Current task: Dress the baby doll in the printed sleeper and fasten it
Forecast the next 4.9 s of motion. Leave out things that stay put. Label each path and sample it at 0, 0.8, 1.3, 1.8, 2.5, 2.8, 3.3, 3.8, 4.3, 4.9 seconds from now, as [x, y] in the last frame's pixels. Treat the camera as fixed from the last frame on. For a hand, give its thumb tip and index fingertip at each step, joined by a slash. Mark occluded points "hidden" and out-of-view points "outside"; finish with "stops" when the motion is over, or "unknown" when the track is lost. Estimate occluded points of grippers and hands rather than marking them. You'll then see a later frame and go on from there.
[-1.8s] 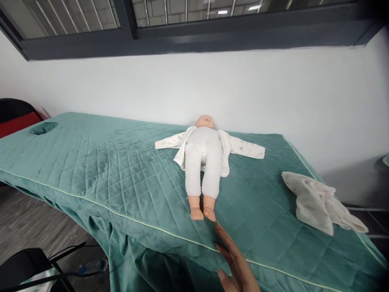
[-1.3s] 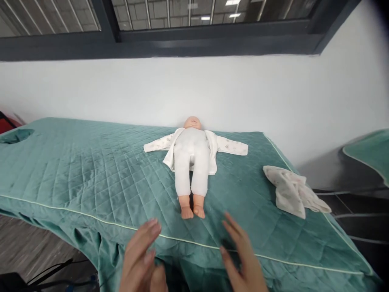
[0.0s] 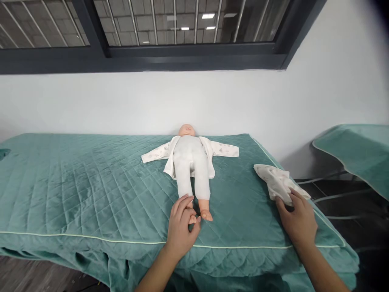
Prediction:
white printed baby pants: [278, 182] [278, 182] [278, 182] [278, 182] [278, 182] [278, 182] [278, 182] [278, 182] [272, 191] [209, 245]
left hand: [195, 216]/[197, 216] [195, 216]/[196, 213] [189, 214]/[190, 206] [187, 213]/[189, 205] [174, 183]/[173, 178] [174, 173]/[173, 172] [172, 176]/[171, 178] [172, 212]/[175, 212] [175, 221]/[178, 217] [210, 204]/[191, 166]
right hand: [278, 196]/[282, 193] [279, 196]/[280, 192] [216, 184]/[213, 177] [211, 175]/[208, 175] [220, 177]/[218, 174] [215, 179]/[212, 175] [221, 182]/[217, 180] [259, 201]/[263, 187] [266, 189]/[275, 186] [221, 222]/[199, 193]

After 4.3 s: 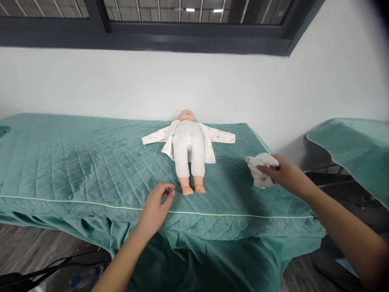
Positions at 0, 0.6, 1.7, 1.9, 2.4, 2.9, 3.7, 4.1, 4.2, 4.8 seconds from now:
white printed baby pants: [261, 169] [201, 172] [188, 181] [166, 179] [138, 147] [171, 162] [171, 166] [176, 170] [167, 171] [183, 181]
left hand: [173, 191]/[175, 188] [204, 152]/[190, 125] [183, 140]/[179, 114] [161, 123]/[159, 112] [66, 45]/[80, 59] [118, 43]/[125, 87] [177, 107]/[191, 125] [173, 137]/[176, 135] [172, 139]/[174, 136] [189, 159]/[192, 150]
right hand: [257, 168]/[264, 166] [211, 157]/[195, 140] [166, 110]/[186, 122] [147, 111]/[174, 118] unknown

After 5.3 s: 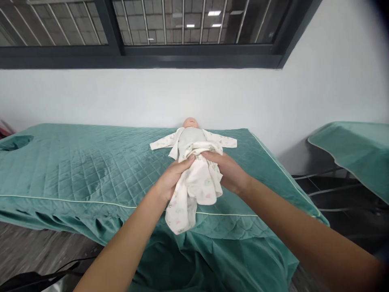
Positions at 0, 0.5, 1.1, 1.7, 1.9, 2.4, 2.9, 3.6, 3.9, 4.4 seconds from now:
white printed baby pants: [196, 182] [203, 176] [201, 175] [202, 200] [200, 198] [199, 196] [196, 187] [197, 183] [196, 187] [192, 182]
left hand: [197, 156]/[204, 157] [203, 149]/[209, 146] [206, 157]/[207, 159] [207, 180]/[203, 181] [206, 180]/[203, 180] [206, 188]/[207, 179] [198, 167]/[200, 162] [201, 165]/[194, 162] [201, 175]/[197, 171] [185, 163]/[185, 163]
right hand: [201, 152]/[192, 150] [212, 154]/[202, 151] [207, 173]/[200, 168] [205, 185]/[203, 181] [207, 185]/[205, 182] [211, 180]/[208, 176] [211, 171]/[209, 167] [214, 168]/[213, 166] [211, 166]/[207, 158] [186, 161]/[186, 162]

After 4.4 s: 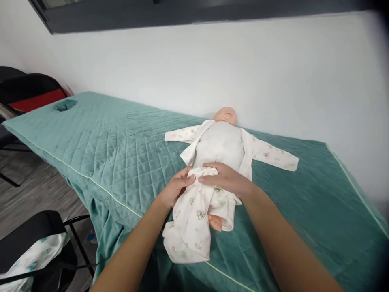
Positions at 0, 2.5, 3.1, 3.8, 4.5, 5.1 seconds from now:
white printed baby pants: [196, 213] [197, 206] [206, 207] [202, 226] [200, 216] [198, 202]
left hand: [196, 177]/[196, 175] [195, 185]/[200, 178] [195, 190]/[202, 186] [192, 229]/[193, 212] [196, 216]/[193, 200] [191, 194]/[186, 179]
right hand: [196, 177]/[197, 176] [199, 205]/[190, 187] [203, 193]/[192, 182] [204, 203]/[201, 201] [200, 198]/[204, 201] [204, 203]/[196, 190]

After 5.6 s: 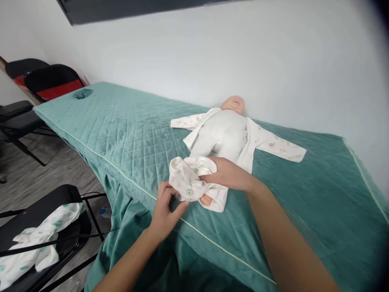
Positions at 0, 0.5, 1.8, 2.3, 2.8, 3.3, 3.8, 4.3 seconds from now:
left hand: [185, 200]/[182, 194] [187, 190]/[186, 191] [186, 177]/[185, 183] [183, 165]/[183, 170] [183, 165]/[182, 166] [182, 164]/[182, 165] [183, 164]/[182, 166] [174, 161]/[174, 163]
right hand: [199, 179]/[194, 170] [198, 179]/[193, 167] [197, 180]/[192, 159] [205, 166]/[200, 161] [200, 164]/[197, 157] [201, 174]/[197, 165] [204, 165]/[199, 161] [199, 168]/[197, 157]

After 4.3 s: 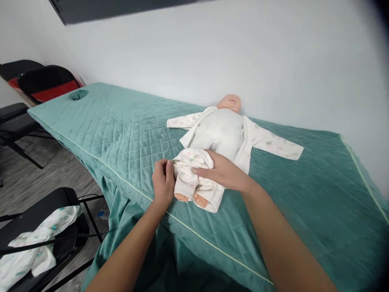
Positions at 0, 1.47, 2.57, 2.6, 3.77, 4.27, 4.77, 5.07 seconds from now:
white printed baby pants: [196, 178] [201, 184] [201, 184] [201, 184] [199, 186] [197, 189] [196, 186] [196, 186]
white printed long-sleeved baby top: [249, 138] [246, 131] [257, 142] [257, 142] [261, 134] stops
left hand: [170, 161]/[170, 163] [197, 119]/[196, 129] [172, 127]/[171, 124] [172, 127]/[171, 124] [189, 161]/[189, 160] [186, 160]/[187, 167] [189, 162]/[186, 168] [187, 169]/[184, 172]
right hand: [195, 168]/[193, 156] [254, 137]/[260, 142] [281, 153]/[286, 154] [281, 151]/[286, 151] [211, 169]/[211, 173] [210, 177]/[216, 176] [208, 157]/[208, 160] [208, 156]/[209, 160]

